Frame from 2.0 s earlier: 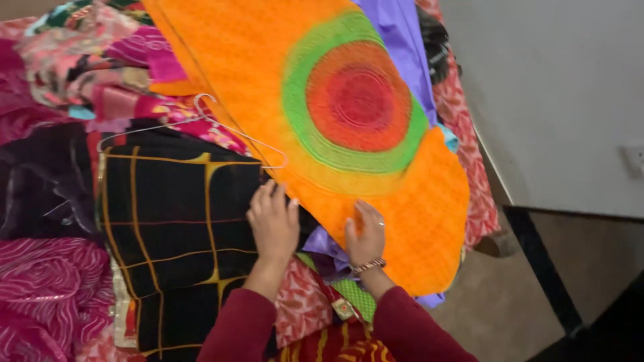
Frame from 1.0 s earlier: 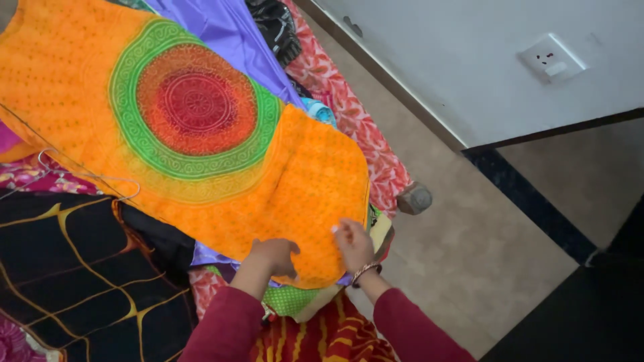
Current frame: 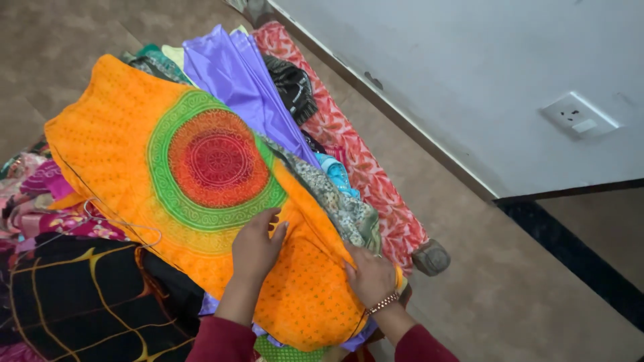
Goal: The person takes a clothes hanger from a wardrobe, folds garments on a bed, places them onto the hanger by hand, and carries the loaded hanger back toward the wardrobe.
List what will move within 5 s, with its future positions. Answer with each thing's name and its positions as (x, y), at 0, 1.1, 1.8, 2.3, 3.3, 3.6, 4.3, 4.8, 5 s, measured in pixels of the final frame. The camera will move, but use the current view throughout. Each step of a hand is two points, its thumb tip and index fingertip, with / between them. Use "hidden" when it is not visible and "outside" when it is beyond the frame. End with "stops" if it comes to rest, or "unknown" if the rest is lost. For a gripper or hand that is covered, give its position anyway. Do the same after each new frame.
orange cloth with green and red circle: (216, 196) (182, 273) (293, 216) (154, 89) (211, 227) (210, 223) (219, 225) (200, 239) (203, 257)
left hand: (286, 226)/(278, 212) (185, 223)/(201, 216) (146, 262)/(137, 239) outside (189, 233)/(181, 216) (212, 201)/(203, 175) (115, 285)/(122, 281) outside/(2, 361) outside
right hand: (348, 264)/(349, 244) (431, 341)/(430, 303) outside outside (337, 214)/(345, 196) (296, 190)/(296, 160) (355, 212)/(355, 201) (423, 208)/(415, 194) (450, 256)/(442, 234)

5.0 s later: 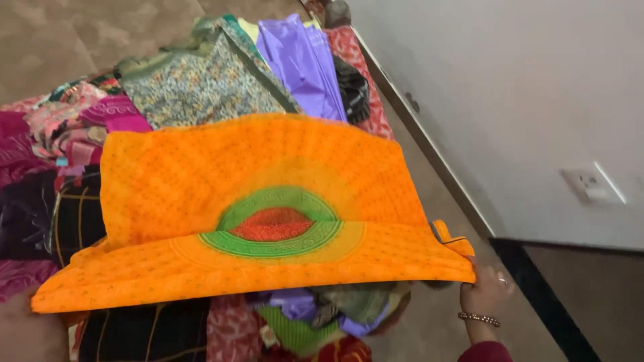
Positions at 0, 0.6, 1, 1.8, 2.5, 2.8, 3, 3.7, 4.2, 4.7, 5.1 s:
orange cloth with green and red circle: (267, 216) (300, 224) (277, 208) (282, 198) (273, 174) (277, 157) (279, 148) (263, 143) stops
wire clothes hanger: (70, 193) (70, 193) (70, 193) (70, 193) (70, 193) (70, 193) (70, 193) (70, 193) (70, 193) (79, 180) (87, 170)
left hand: (70, 300)/(53, 290) (125, 337)/(117, 318) (99, 271)/(93, 264) (157, 264)/(160, 264) (114, 227)/(111, 228) (108, 141)/(105, 145) (109, 100)/(106, 106) (214, 135)/(188, 121) (213, 219)/(194, 215) (158, 242)/(151, 241) (83, 172)/(69, 167)
right hand: (472, 277)/(471, 257) (509, 317)/(510, 306) (484, 244)/(476, 242) (443, 249)/(438, 244) (474, 170)/(467, 165) (466, 127)/(453, 122) (463, 114)/(455, 114) (316, 140)/(329, 113) (267, 199)/(262, 169) (258, 236)/(240, 203) (212, 217)/(209, 201)

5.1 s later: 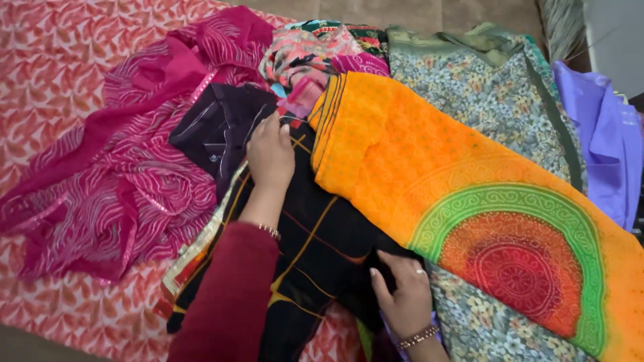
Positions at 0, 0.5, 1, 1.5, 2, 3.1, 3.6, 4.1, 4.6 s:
orange cloth with green and red circle: (478, 211) (464, 190) (484, 195) (469, 208) stops
black cloth with yellow checks: (297, 246) (284, 227) (283, 223) (251, 257) (233, 284) hidden hidden hidden outside
wire clothes hanger: (277, 118) (288, 129) (317, 159) (312, 239) (270, 302) hidden hidden hidden (581, 293)
left hand: (286, 131)/(277, 117) (301, 130)/(294, 127) (295, 150)/(289, 153) (193, 226)/(198, 226) (218, 314)/(218, 278) unknown
right hand: (373, 273)/(382, 252) (333, 139)/(344, 134) (344, 132)/(350, 133) (361, 170)/(352, 166) (280, 310)/(286, 309) outside unknown

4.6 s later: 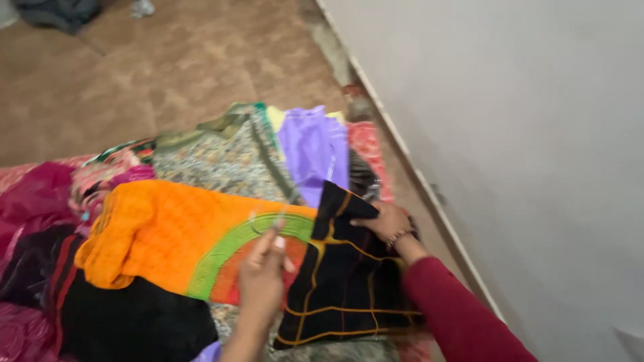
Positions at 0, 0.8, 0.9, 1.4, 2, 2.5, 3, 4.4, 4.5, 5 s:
orange cloth with green and red circle: (206, 241) (206, 241) (183, 199) (174, 186) (210, 200) (273, 211) (383, 226) hidden hidden hidden
black cloth with yellow checks: (347, 277) (335, 222) (335, 222) (335, 222) (335, 222) (335, 222) (335, 222) outside hidden hidden
wire clothes hanger: (277, 223) (260, 202) (261, 203) (250, 194) (234, 210) (226, 211) (234, 215) outside hidden hidden
left hand: (280, 240)/(281, 219) (198, 223)/(194, 225) (156, 226)/(137, 236) (183, 208)/(185, 204) (236, 235)/(240, 243) (225, 236)/(237, 237) (230, 240)/(241, 241) unknown
right hand: (353, 223)/(362, 212) (257, 210)/(257, 204) (261, 214)/(258, 203) (248, 207)/(249, 184) (242, 211)/(242, 205) (312, 213)/(303, 213) (435, 228)/(425, 222) outside/(464, 346) outside unknown

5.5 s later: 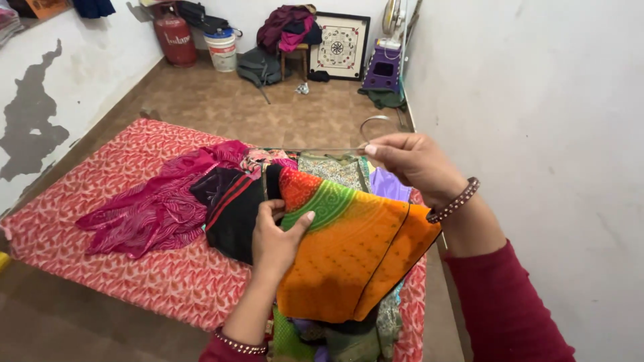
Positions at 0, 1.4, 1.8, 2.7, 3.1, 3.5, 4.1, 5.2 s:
orange cloth with green and red circle: (347, 246) (341, 241) (354, 227) (346, 242) (325, 211) (350, 230) (332, 252) (296, 241)
black cloth with yellow checks: (347, 324) (406, 273) (348, 307) (385, 286) (382, 282) (388, 279) (398, 273) (302, 268)
wire clothes hanger: (362, 150) (377, 132) (375, 120) (370, 133) (365, 140) (365, 141) (357, 158) (303, 126)
left hand: (310, 213)/(282, 204) (300, 216)/(311, 205) (315, 221)/(315, 213) (355, 201)/(344, 203) (382, 221)/(374, 225) (338, 190)/(326, 193) (336, 168)/(328, 160) (297, 45)/(309, 68)
right hand: (374, 150)/(365, 155) (380, 133)/(376, 133) (378, 120)/(375, 119) (375, 135)/(370, 134) (369, 143)/(364, 137) (373, 140)/(365, 143) (362, 161)/(360, 144) (327, 249)/(332, 217)

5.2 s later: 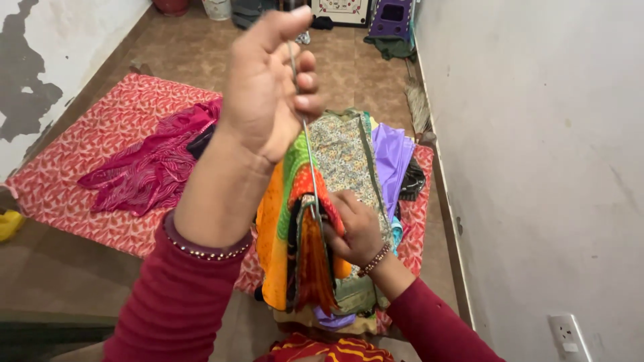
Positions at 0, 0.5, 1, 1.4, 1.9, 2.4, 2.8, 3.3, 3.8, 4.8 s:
orange cloth with green and red circle: (292, 221) (290, 215) (282, 224) (255, 212) (279, 198) (280, 230) (197, 152) (222, 183) (245, 177) (339, 254)
black cloth with yellow checks: (298, 246) (303, 235) (293, 229) (263, 264) (235, 247) (218, 145) (210, 98) (179, 192) (212, 185) (258, 243)
wire clothes hanger: (300, 106) (275, 87) (228, 68) (241, 113) (264, 101) (295, 115) (233, 102) (260, 158) (277, 156) (371, 188)
left hand: (295, 16)/(306, 40) (241, 13)/(271, 30) (208, 64)/(238, 66) (233, 93)/(242, 103) (262, 119)/(276, 114) (303, 127)/(305, 120) (252, 122)/(248, 111) (273, 163)/(266, 158) (283, 175)/(280, 162) (353, 212)/(391, 204)
right hand: (322, 226)/(327, 195) (309, 226)/(352, 170) (287, 255)/(292, 241) (283, 287)/(269, 240) (302, 188)/(310, 175) (279, 176)/(266, 169) (262, 189)/(254, 186) (270, 193)/(261, 194) (258, 203)/(266, 201) (360, 227)/(373, 218)

